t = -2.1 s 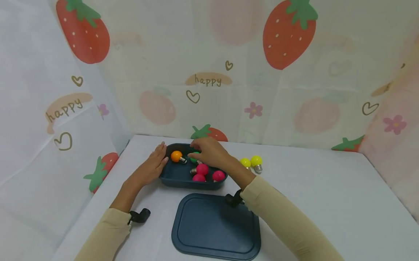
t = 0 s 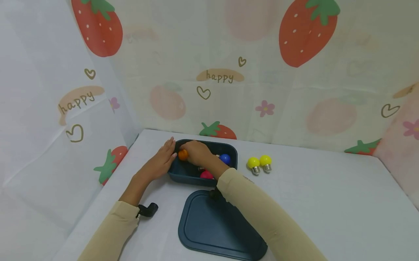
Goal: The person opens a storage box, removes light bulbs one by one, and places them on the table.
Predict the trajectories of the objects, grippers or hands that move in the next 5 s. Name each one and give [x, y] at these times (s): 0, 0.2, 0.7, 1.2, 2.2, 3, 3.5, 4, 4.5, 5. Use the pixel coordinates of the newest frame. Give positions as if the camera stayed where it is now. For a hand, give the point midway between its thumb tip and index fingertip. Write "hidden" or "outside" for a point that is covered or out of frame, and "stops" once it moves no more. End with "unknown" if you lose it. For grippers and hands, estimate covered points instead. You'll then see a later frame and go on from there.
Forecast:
orange light bulb: [183, 155] [184, 156] [185, 152] [192, 151] [205, 150] [230, 154] [244, 155] [256, 153] [263, 153] [266, 154]
right hand: [183, 152] [183, 153] [183, 150] [189, 149] [202, 149] [226, 151] [240, 152] [250, 150] [257, 149] [260, 150]

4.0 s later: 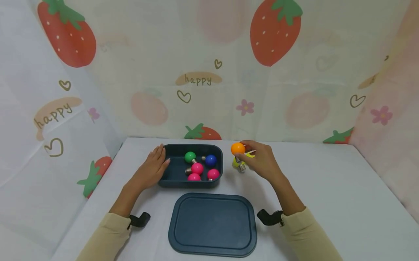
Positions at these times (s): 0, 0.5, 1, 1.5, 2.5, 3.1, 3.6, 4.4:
orange light bulb: [238, 151] [245, 150] [248, 151] [250, 153] [264, 153] [266, 158] stops
right hand: [233, 148] [239, 147] [243, 147] [246, 150] [258, 149] [261, 154] stops

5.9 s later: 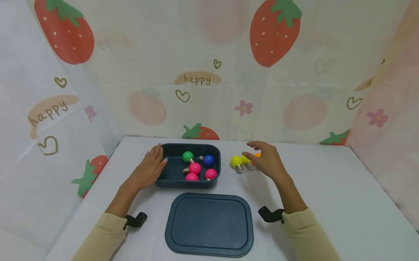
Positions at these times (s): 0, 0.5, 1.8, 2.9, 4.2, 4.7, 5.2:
pink light bulb: [193, 169] [193, 169] [193, 169] [193, 168] [197, 165] [202, 162] [209, 161]
right hand: [240, 148] [221, 154] [190, 161] [190, 165] [192, 162] [198, 161] [205, 160]

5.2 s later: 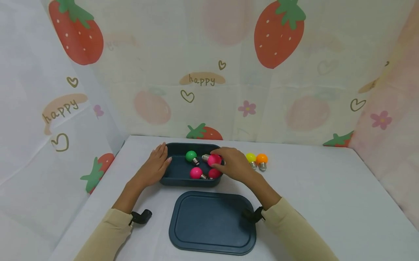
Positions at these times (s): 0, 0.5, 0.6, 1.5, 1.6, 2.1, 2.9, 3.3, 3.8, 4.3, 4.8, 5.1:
pink light bulb: [213, 160] [225, 159] [228, 158] [256, 156] [259, 156] [267, 155] [276, 154] [278, 157] [278, 161] [276, 164] stops
right hand: [209, 159] [220, 157] [223, 157] [250, 155] [252, 155] [259, 153] [269, 152] [272, 154] [272, 157] [270, 159] stops

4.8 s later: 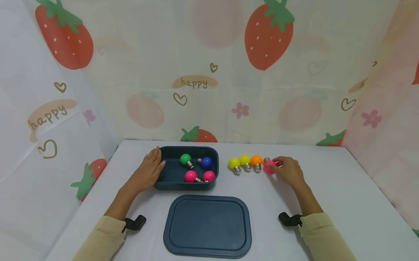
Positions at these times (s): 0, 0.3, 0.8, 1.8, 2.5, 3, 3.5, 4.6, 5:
right hand: [264, 161] [264, 161] [266, 156] [242, 159] [216, 163] [194, 166] [189, 168] [186, 173] [186, 167]

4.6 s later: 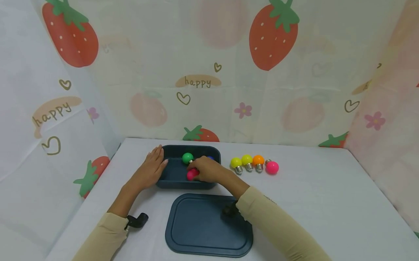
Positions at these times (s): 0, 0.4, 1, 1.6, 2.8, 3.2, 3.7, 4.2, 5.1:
pink light bulb: [193, 175] [193, 169] [201, 164] [215, 160] [248, 156] [260, 152] [274, 150] [282, 151] [284, 162]
right hand: [189, 172] [188, 166] [197, 160] [210, 155] [242, 150] [254, 147] [267, 143] [275, 145] [277, 155]

